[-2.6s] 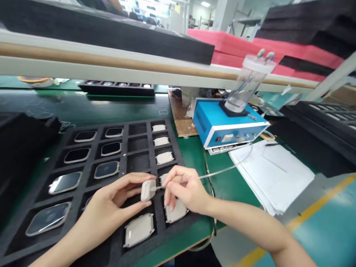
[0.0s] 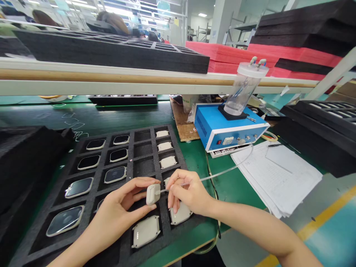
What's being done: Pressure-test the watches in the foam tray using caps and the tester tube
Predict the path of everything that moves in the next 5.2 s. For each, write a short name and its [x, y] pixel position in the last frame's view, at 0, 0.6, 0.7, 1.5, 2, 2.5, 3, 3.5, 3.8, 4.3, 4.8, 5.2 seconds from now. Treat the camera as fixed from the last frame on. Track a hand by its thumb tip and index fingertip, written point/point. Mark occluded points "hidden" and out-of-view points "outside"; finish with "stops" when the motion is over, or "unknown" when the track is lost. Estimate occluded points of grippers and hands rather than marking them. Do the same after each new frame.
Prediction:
clear tester tube: [228, 171] [227, 171] [227, 171] [228, 171] [228, 170] [224, 173] [222, 177] stops

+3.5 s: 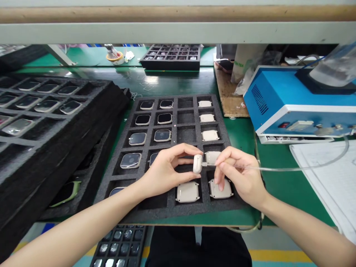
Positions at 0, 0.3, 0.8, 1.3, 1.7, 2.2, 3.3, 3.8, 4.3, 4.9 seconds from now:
beige smartwatch body: [197, 164] [198, 164] [198, 164] [197, 163] [199, 162] [199, 163] [191, 156] [198, 162] [181, 146] [165, 143]
clear tester tube: [295, 169] [297, 171] [298, 170] [284, 168] [282, 168] [282, 168] [292, 181] [293, 183] [294, 179] [289, 189]
left hand: [201, 176]/[201, 158] [201, 177]/[201, 158] [201, 177]/[202, 158] [201, 174]/[203, 157] [201, 173]/[204, 157] [201, 174]/[205, 157] [194, 155]/[199, 147] [201, 166]/[198, 158] [184, 150]/[181, 144] [170, 132]/[176, 141]
right hand: [219, 164]/[219, 168] [219, 164]/[220, 167] [218, 165]/[219, 168] [219, 167]/[220, 166] [217, 167]/[218, 165] [219, 168]/[219, 165] [212, 158]/[210, 156] [208, 163]/[203, 165] [204, 138]/[202, 139] [193, 168]/[189, 169]

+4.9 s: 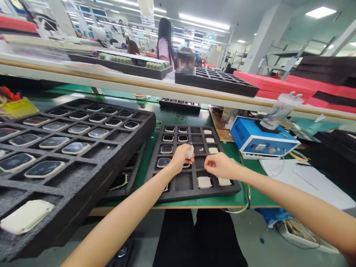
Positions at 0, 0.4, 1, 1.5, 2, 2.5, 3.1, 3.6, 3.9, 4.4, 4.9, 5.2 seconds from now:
beige smartwatch body: [190, 152] [198, 167] [192, 158] [194, 162] [200, 171] [197, 170] [202, 158] [205, 150] [212, 148] [213, 149] stops
beige smartwatch body: [205, 182] [204, 183] [206, 163] [203, 163] [210, 169] [203, 175] stops
small clear test cap: hidden hidden hidden hidden hidden [224, 155] [219, 147] [218, 153] [220, 150] [220, 151] stops
left hand: [194, 145]/[196, 151] [207, 177]/[203, 175] [204, 162]/[202, 164] [206, 165]/[201, 168] [210, 173]/[203, 175] [205, 177]/[197, 177] [203, 180]/[200, 177] [207, 145]/[207, 149] [214, 148]/[213, 146] [215, 150]/[212, 147] stops
right hand: [208, 166]/[205, 168] [209, 183]/[206, 184] [210, 165]/[207, 170] [211, 164]/[205, 168] [216, 171]/[210, 169] [223, 154]/[222, 155] [221, 146]/[219, 147] [218, 153]/[218, 154] stops

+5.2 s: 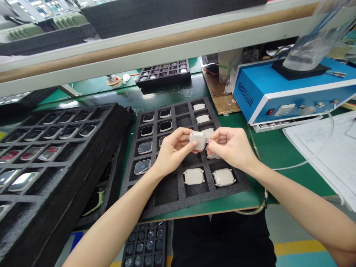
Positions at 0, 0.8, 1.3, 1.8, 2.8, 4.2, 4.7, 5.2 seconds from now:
beige smartwatch body: [197, 142] [197, 144] [190, 136] [192, 135] [200, 140] stops
clear tester tube: [288, 168] [288, 168] [288, 168] [299, 147] [255, 141] [274, 138] [286, 138] [285, 138]
left hand: [199, 143]/[196, 137] [200, 145]/[200, 142] [185, 130]/[197, 128] [188, 134]/[196, 125] [202, 143]/[207, 132] stops
right hand: [209, 145]/[210, 145] [202, 143]/[207, 144] [273, 177]/[267, 184] [231, 141]/[225, 143] [219, 139]/[221, 143] [221, 142]/[221, 142] stops

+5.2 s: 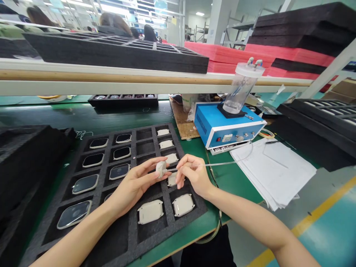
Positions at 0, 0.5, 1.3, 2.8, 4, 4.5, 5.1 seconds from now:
beige smartwatch body: [161, 169] [161, 170] [161, 169] [160, 170] [150, 175] [149, 171] [141, 170]
clear tester tube: [224, 163] [224, 163] [223, 163] [225, 167] [225, 226] stops
left hand: [162, 171]/[167, 160] [161, 171]/[166, 159] [161, 171]/[167, 159] [160, 171]/[167, 160] [155, 182]/[157, 182] [153, 174]/[157, 173] [149, 191]/[148, 189]
right hand: [180, 171]/[179, 169] [180, 170]/[179, 170] [181, 170]/[179, 169] [179, 168]/[179, 168] [159, 171]/[157, 177] [164, 161]/[164, 166] [182, 186]/[179, 191]

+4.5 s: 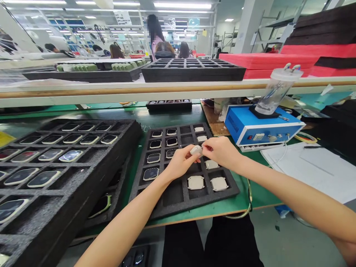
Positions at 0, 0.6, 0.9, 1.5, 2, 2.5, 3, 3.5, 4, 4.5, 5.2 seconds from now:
beige smartwatch body: [196, 151] [188, 152] [184, 152] stops
beige smartwatch body: [195, 182] [195, 182] [200, 183] [200, 176] [202, 178] [205, 181] [196, 152] [193, 155] [199, 157] [203, 157] [203, 158]
clear tester tube: [266, 165] [266, 165] [266, 165] [266, 165] [266, 165] [266, 165] [266, 165] [260, 151] [246, 149] stops
small clear test cap: hidden hidden [223, 173] [216, 181] [214, 181] [213, 184] hidden hidden hidden [208, 155] [208, 156]
left hand: [200, 153]/[200, 155] [195, 166]/[194, 165] [195, 187]/[199, 185] [202, 177]/[203, 171] [204, 180]/[203, 174] [207, 184]/[205, 181] [199, 149]/[203, 151] [192, 149]/[200, 148] [201, 155]/[204, 150] [204, 160]/[207, 150] [204, 161]/[208, 150]
right hand: [207, 146]/[205, 150] [220, 165]/[217, 170] [226, 175]/[223, 180] [216, 179]/[217, 183] [212, 182]/[214, 186] [211, 183]/[212, 187] [274, 166]/[279, 173] [230, 148]/[224, 152] [217, 154]/[217, 155] stops

